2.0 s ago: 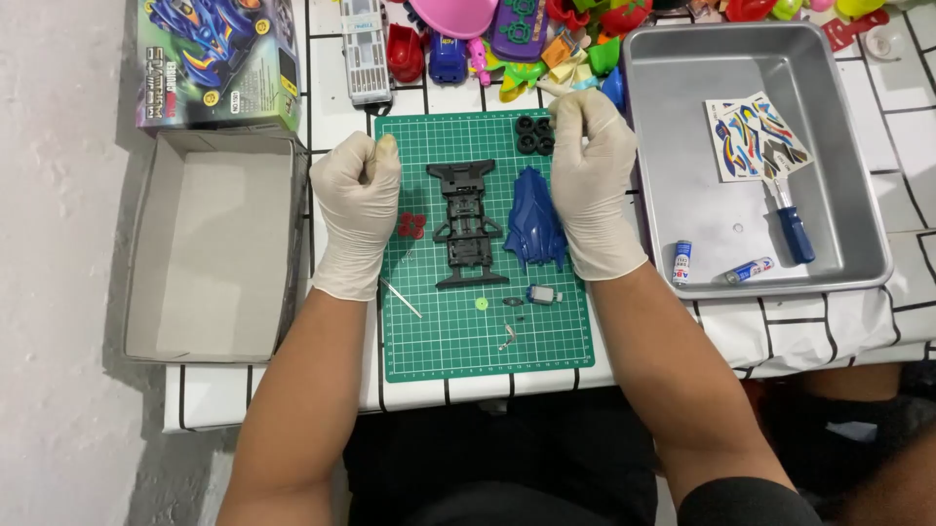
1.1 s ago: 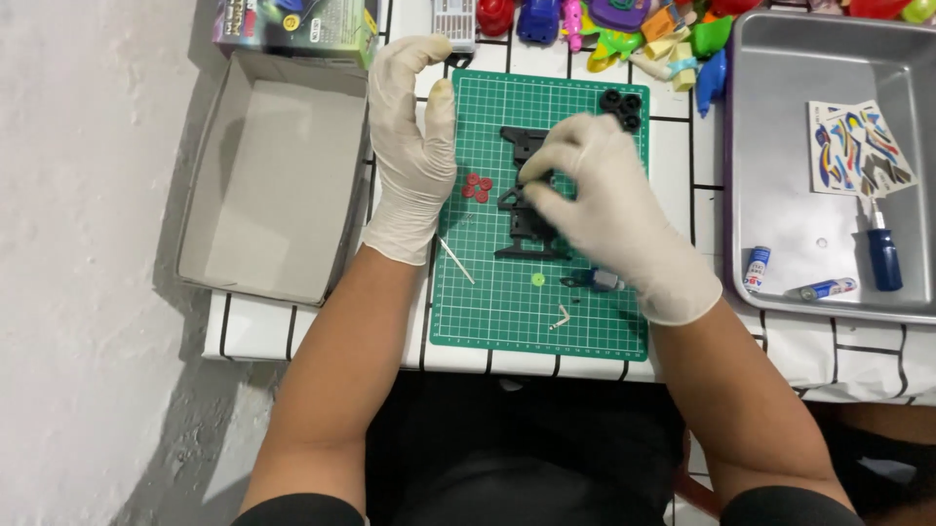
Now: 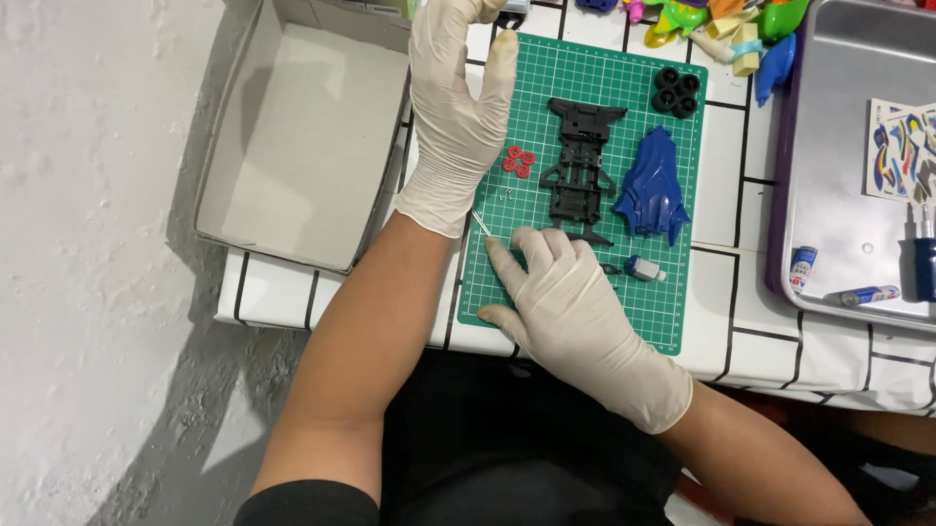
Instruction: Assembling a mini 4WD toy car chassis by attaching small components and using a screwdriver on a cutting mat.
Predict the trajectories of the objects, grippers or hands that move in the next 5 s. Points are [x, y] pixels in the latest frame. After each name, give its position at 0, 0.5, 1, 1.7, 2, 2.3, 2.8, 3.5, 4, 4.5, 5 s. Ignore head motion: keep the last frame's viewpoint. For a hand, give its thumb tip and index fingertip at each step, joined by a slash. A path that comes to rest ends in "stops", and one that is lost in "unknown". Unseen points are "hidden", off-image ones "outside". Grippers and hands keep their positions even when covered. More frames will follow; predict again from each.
thin metal axle: [483, 226] [475, 242] [463, 267] [453, 275] [511, 231] [585, 174] [703, 84] [698, 89] [689, 97] [679, 107] [667, 119]
thin metal axle: [484, 226] [477, 237] [490, 226] [509, 234] stops
black toy wheel: [663, 101] [663, 101] [663, 101] [663, 101] [663, 101] [663, 101] [663, 101] [663, 98] [622, 67] [610, 108] [620, 110]
left hand: [502, 35]/[504, 10] [501, 31]/[506, 12] [495, 35]/[504, 18] [493, 30]/outside [480, 25]/[487, 5] [499, 10]/outside [656, 126]/[662, 96] [649, 107]/[658, 86] [612, 81]/[641, 45] [618, 119]/[638, 80] [631, 125]/[647, 77]
right hand: [478, 311]/[494, 239] [479, 316]/[488, 247] [482, 303]/[506, 235] [453, 279]/[467, 267] [461, 266]/[469, 271] [560, 251]/[559, 269] [712, 105]/[706, 110] [704, 114]/[700, 120] [679, 107]/[684, 87] [665, 131]/[661, 124] [712, 119]/[724, 112]

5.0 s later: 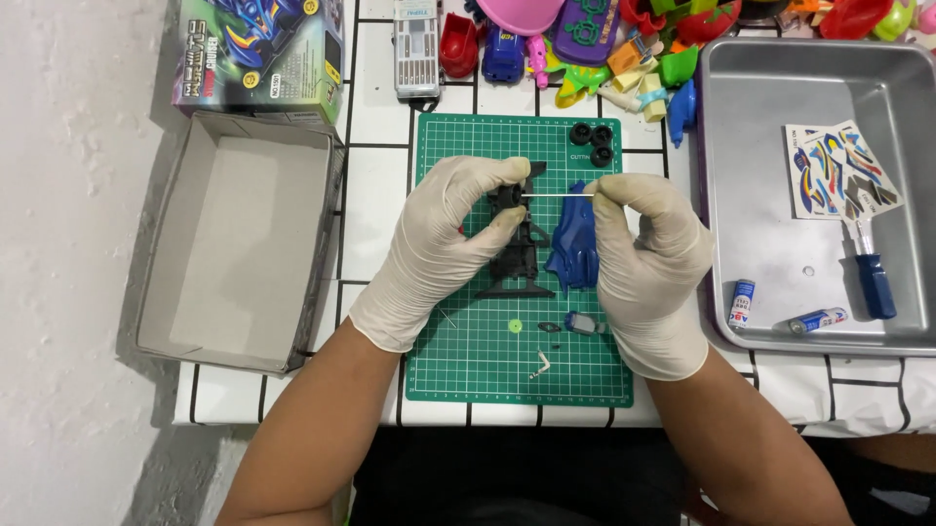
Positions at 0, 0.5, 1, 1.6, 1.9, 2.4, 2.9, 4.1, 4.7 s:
thin metal axle: [557, 194] [550, 193] [551, 207] [542, 216] [546, 185] [595, 152] [590, 140] hidden [594, 145]
thin metal axle: [446, 317] [446, 317] [446, 317] [446, 317] [446, 317] [446, 317] [446, 317] [446, 317] [424, 296]
black toy wheel: [507, 194] [504, 194] [512, 205] [513, 217] [502, 188] [565, 163] [577, 156] hidden [580, 158]
left hand: [524, 204]/[524, 163] [524, 204]/[521, 161] [529, 217]/[533, 167] [533, 229]/[545, 187] [515, 202]/[519, 153] [505, 185]/[486, 125] [481, 172]/[455, 123] [450, 150]/[437, 116] [423, 141]/[413, 110]
right hand: [597, 190]/[604, 185] [586, 182]/[577, 180] [565, 204]/[562, 205] [559, 212]/[551, 220] [578, 189]/[585, 160] [614, 144]/[611, 141] [603, 124]/[591, 119] [514, 219]/[520, 227] [447, 300]/[460, 304]

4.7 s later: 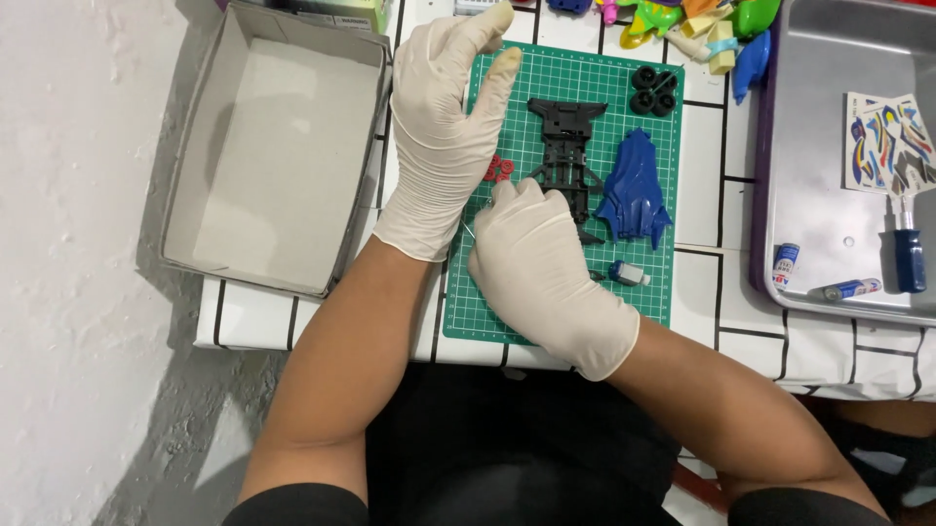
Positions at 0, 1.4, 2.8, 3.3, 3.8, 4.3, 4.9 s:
thin metal axle: [469, 231] hidden hidden [615, 129] [629, 132] [615, 128] [611, 131]
black toy wheel: [643, 79] [643, 79] [588, 109] [589, 117] [589, 121] stops
left hand: [511, 49]/[507, 8] [626, 74]/[636, 56] [599, 122]/[625, 82] [600, 122]/[616, 78] [605, 132]/[623, 83] [601, 138]/[615, 80] [605, 143]/[623, 89]
right hand: [491, 238]/[505, 243] [775, 61]/[790, 38] [657, 125]/[650, 120] [643, 138]/[633, 132] [640, 135]/[636, 129] [641, 128]/[635, 137] [631, 132]/[625, 138]

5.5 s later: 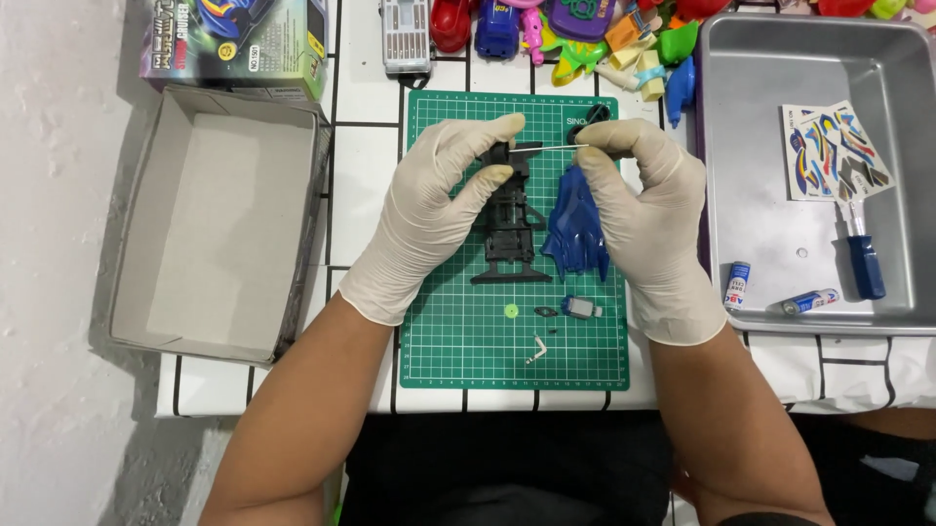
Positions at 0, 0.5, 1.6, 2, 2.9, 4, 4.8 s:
thin metal axle: [547, 148] [575, 128] [590, 91] [591, 92] [590, 98] stops
black toy wheel: [496, 152] [530, 131] [570, 113] stops
left hand: [515, 167]/[514, 119] [514, 169]/[506, 98] [480, 146]/[465, 83] [480, 145]/[468, 85] [474, 138]/[462, 83] [469, 140]/[461, 84] [463, 137]/[454, 79]
right hand: [578, 147]/[583, 137] [612, 124]/[613, 126] [600, 76]/[591, 65] [596, 77]/[589, 65] [596, 113]/[592, 110] [586, 120]/[592, 106] [612, 147]/[607, 113]

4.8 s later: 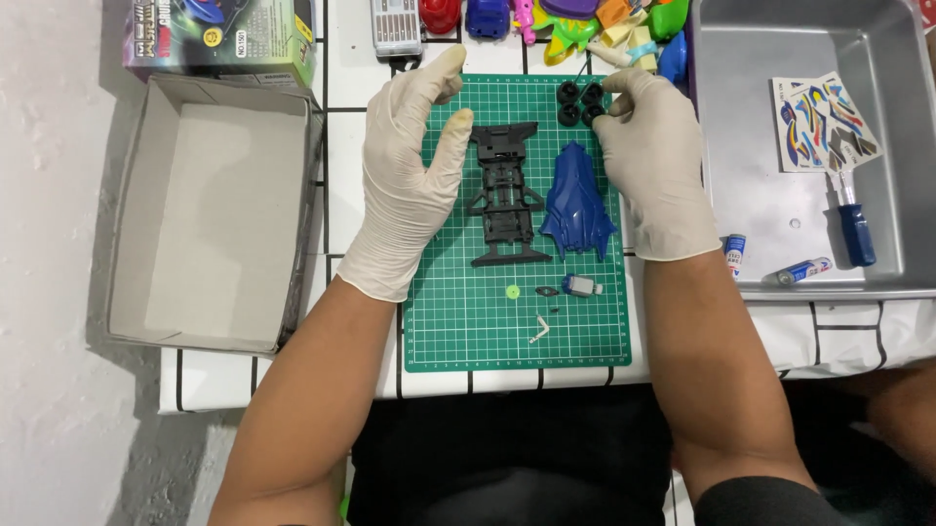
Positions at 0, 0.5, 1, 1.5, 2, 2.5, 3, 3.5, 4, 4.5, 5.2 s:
small red roller ring: hidden hidden [447, 206] [447, 206] [447, 206] [447, 206] hidden hidden hidden [511, 163] [562, 132]
left hand: [464, 113]/[452, 53] [457, 108]/[465, 74] [472, 151]/[404, 26] [403, 175]/[357, 39] [429, 123]/[433, 99] [452, 168]/[445, 178] [456, 202]/[450, 199] [458, 203]/[458, 190] [466, 144]/[469, 131] [508, 150]/[507, 113] [513, 194]/[511, 102]
right hand: [607, 124]/[602, 90] [655, 81]/[650, 32] [619, 63]/[715, 13] [657, 54]/[740, 16] [663, 75]/[765, 13] [660, 81]/[730, 7] [650, 78]/[719, 0] [618, 94]/[678, 10] [548, 128]/[551, 90] [503, 169]/[500, 146] [562, 136]/[551, 114]

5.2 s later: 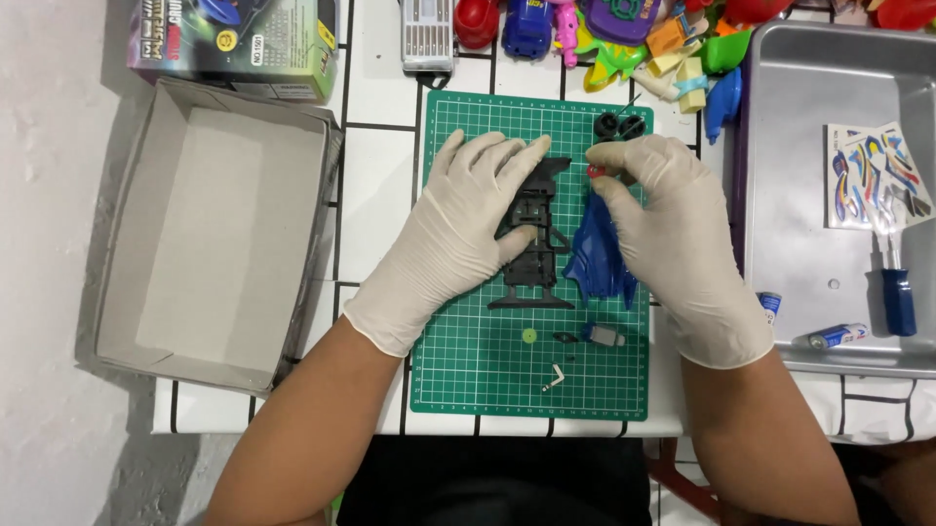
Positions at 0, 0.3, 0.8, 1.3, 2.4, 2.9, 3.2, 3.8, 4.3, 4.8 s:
black plastic car chassis: [532, 232] [533, 232] [533, 232] [532, 232] [543, 232] [507, 218] [498, 208] [434, 149] stops
small red roller ring: [595, 171] [590, 169] [585, 164] [587, 161] [598, 153] [566, 129] [548, 112] hidden hidden hidden
left hand: [536, 231]/[544, 136] [535, 228]/[550, 134] [532, 232]/[559, 137] [532, 230]/[561, 138] [521, 199]/[531, 143] [488, 162]/[495, 158] [472, 147]/[473, 142] [363, 100]/[364, 131] [368, 104]/[369, 141] [363, 104]/[367, 140]
right hand: [596, 178]/[588, 156] [590, 180]/[586, 153] [586, 169]/[581, 150] [589, 169]/[586, 144] [594, 166]/[600, 143] [576, 165]/[596, 160] [591, 165]/[600, 125] [460, 284]/[447, 274] [482, 275]/[474, 265] [467, 287]/[456, 275]

